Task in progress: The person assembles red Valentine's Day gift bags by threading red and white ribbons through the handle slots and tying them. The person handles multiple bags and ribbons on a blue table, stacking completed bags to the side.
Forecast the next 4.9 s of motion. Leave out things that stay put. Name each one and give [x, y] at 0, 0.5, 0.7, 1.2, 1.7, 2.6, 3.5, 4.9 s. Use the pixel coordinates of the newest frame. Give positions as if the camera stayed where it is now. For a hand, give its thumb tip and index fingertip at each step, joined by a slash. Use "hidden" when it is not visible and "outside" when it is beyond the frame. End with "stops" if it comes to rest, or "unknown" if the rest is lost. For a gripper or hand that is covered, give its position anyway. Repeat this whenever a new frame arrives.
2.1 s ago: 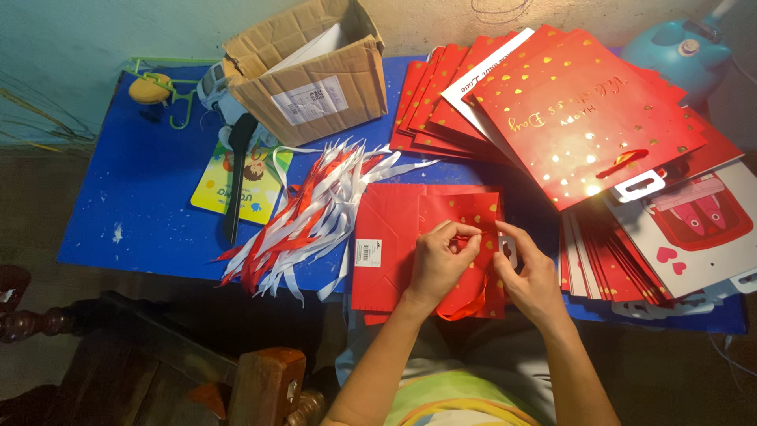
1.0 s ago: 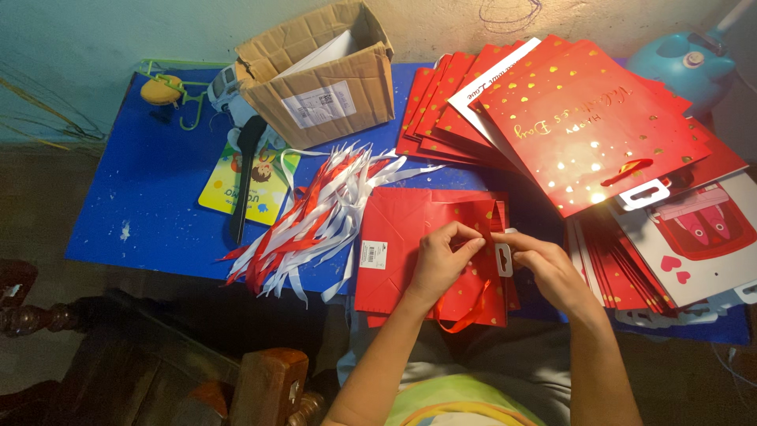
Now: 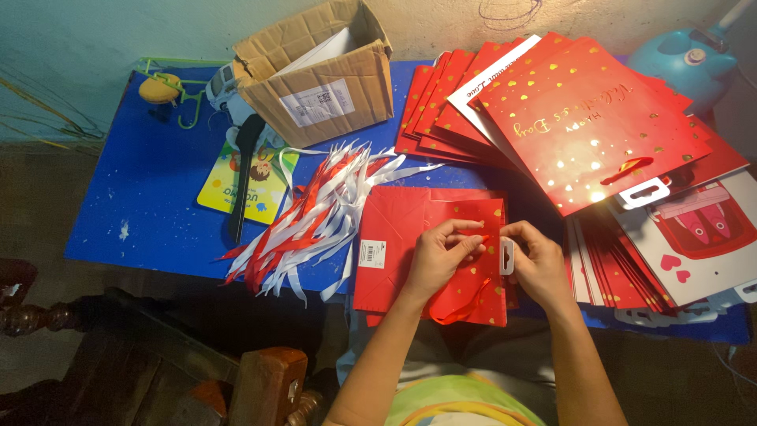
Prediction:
red gift bag with gold hearts: [431, 259] [431, 258] [431, 258] [432, 258] [431, 257] [432, 258] [432, 258] [432, 243]
red ribbon: [442, 317] [443, 289] [449, 271] [453, 258] [453, 249] [468, 257] [529, 232] [478, 232]
left hand: [477, 239]/[481, 227] [473, 234]/[476, 225] [470, 230]/[474, 228] [464, 223]/[472, 224] [450, 218]/[460, 214] [476, 234]/[480, 229] [513, 283]/[486, 215] [472, 266]/[478, 230]
right hand: [501, 237]/[498, 236] [530, 219]/[524, 215] [553, 214]/[544, 211] [518, 236]/[516, 228] [518, 249]/[512, 236] [557, 224]/[559, 228] [598, 228]/[591, 227] [489, 285]/[481, 268]

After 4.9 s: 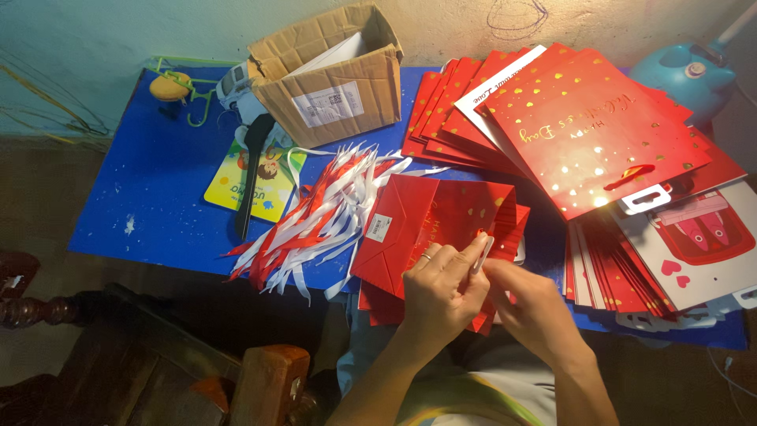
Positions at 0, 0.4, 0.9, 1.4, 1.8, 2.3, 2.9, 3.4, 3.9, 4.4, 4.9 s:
red gift bag with gold hearts: [435, 245] [437, 243] [439, 248] [596, 161] [605, 140] stops
red ribbon: [481, 235] [481, 236] [494, 246] [646, 198] [666, 169] stops
red ribbon: hidden hidden hidden hidden hidden hidden hidden hidden hidden [342, 163] [403, 227]
left hand: [475, 268]/[482, 233] [476, 270]/[483, 239] [515, 293]/[500, 284] [536, 307]/[532, 272] [472, 262]/[469, 239] [355, 261]/[343, 238] [355, 242]/[347, 244] [336, 187]/[326, 182] [332, 159]/[330, 177] [347, 156]/[342, 150] [480, 249]/[471, 242]
right hand: [491, 289]/[482, 272] [529, 264]/[528, 227] [516, 263]/[517, 232] [668, 238]/[689, 203] [576, 253]/[634, 230] [449, 266]/[445, 240] [448, 271]/[443, 242] [449, 270]/[445, 243] [449, 271]/[445, 243] [450, 270]/[445, 244] [506, 237]/[493, 222]

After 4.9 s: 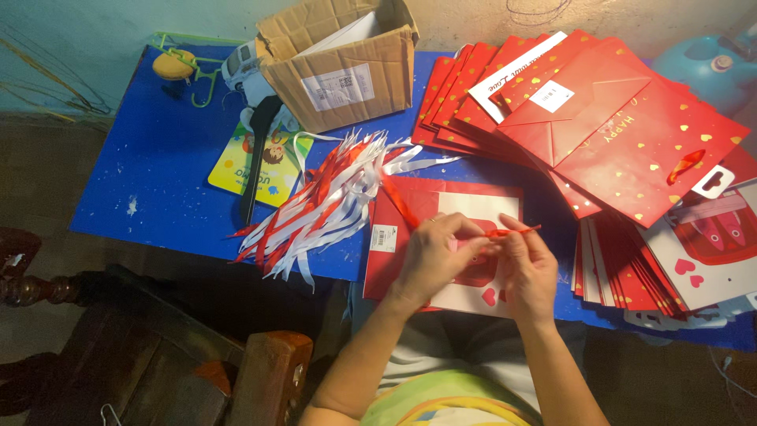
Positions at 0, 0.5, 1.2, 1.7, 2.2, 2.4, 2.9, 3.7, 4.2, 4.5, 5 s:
red ribbon: [409, 218] [430, 227] [513, 265] [534, 284] [568, 323] [597, 338] [564, 321] [484, 273] stops
left hand: [488, 242]/[479, 235] [511, 255]/[508, 248] [509, 277]/[511, 276] [521, 304]/[519, 306] [518, 359]/[513, 347] [526, 301]/[516, 286] [503, 275]/[497, 235] [473, 267]/[463, 271] [487, 271]/[474, 273] [481, 265]/[478, 271] [479, 268]/[479, 268]
right hand: [514, 231]/[500, 216] [524, 250]/[518, 237] [648, 293]/[615, 285] [555, 263]/[542, 256] [685, 263]/[677, 251] [666, 268]/[649, 253] [560, 258]/[552, 245] [487, 275]/[489, 266] stops

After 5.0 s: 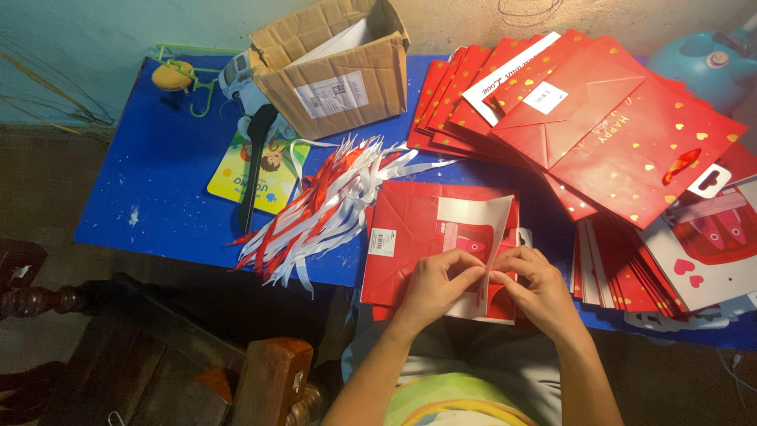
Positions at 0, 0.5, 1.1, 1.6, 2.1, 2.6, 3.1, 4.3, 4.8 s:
red ribbon: [488, 271] [472, 254] [469, 255] [471, 267] [487, 269] [482, 270] [470, 277] [472, 269] [447, 269]
left hand: [479, 270]/[479, 270] [454, 242]/[458, 243] [460, 249]/[460, 253] [454, 243]/[455, 250] [484, 274]/[481, 271] [475, 265]/[470, 265] [469, 260]/[463, 261] [448, 261]/[441, 260] [397, 247]/[405, 245]
right hand: [493, 278]/[493, 272] [494, 277]/[493, 270] [495, 277]/[492, 271] [494, 275]/[494, 268] [495, 276]/[494, 271] [497, 273]/[496, 269] [497, 270]/[507, 274] [500, 269]/[511, 275] [499, 268]/[504, 272]

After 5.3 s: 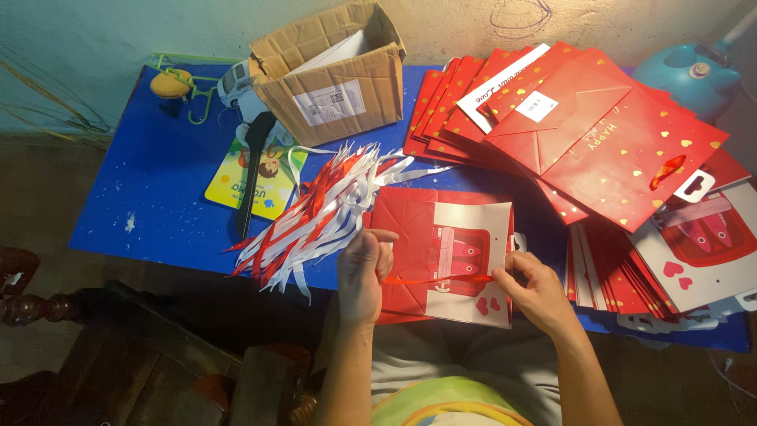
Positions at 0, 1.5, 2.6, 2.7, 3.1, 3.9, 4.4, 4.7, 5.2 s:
white and red gift bag with jar picture: [434, 260] [434, 256] [436, 258] [437, 257] [435, 257] [433, 263] [436, 263] [437, 262] [457, 257]
red ribbon: [435, 279] [431, 298] [455, 301] [455, 301] [454, 301] [451, 300] [456, 257] [464, 255] [482, 251]
left hand: [367, 238]/[394, 244] [428, 246]/[435, 245] [480, 239]/[478, 241] [481, 237]/[479, 239] [485, 239]/[478, 240] [492, 245]/[485, 247] [473, 234]/[479, 229] [466, 226]/[474, 219] [459, 225]/[478, 222]
right hand: [495, 272]/[501, 274] [488, 272]/[497, 246] [500, 247]/[499, 253] [500, 245]/[498, 247] [501, 249]/[501, 227] [502, 246]/[495, 234] [520, 232]/[512, 232] [549, 227]/[540, 225] [573, 229]/[560, 224]

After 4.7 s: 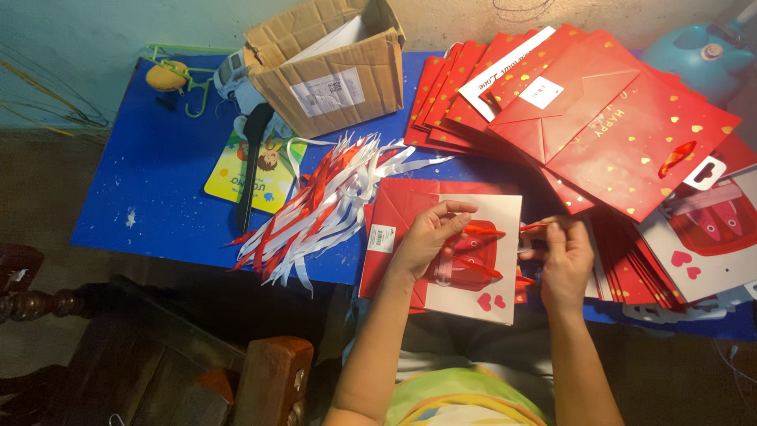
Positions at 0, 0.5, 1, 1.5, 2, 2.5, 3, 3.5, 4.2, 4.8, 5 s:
white and red gift bag with jar picture: [440, 253] [460, 248] [456, 248] [460, 251] [457, 251] [454, 249] [444, 241] [435, 257] [509, 196] [471, 221] [442, 223]
red ribbon: [467, 246] [486, 241] [496, 236] [559, 241] [578, 237] [534, 254] [503, 241] [498, 265] hidden hidden hidden
left hand: [469, 216]/[478, 209] [462, 216]/[482, 212] [464, 223]/[479, 222] [483, 234]/[496, 230] [494, 240]/[499, 228] [508, 264]/[501, 236] [473, 257]/[487, 222] [463, 278]/[483, 258] [446, 266]/[450, 254] [428, 216]/[425, 204] [368, 187]/[363, 175]
right hand: [553, 216]/[544, 214] [578, 218]/[565, 214] [618, 228]/[608, 223] [678, 235]/[662, 232] [720, 250]/[704, 243] [588, 250]/[574, 255] [502, 270]/[494, 276] [531, 267]/[547, 223] [549, 260]/[546, 259] [534, 245]/[540, 220] [519, 249]/[517, 230]

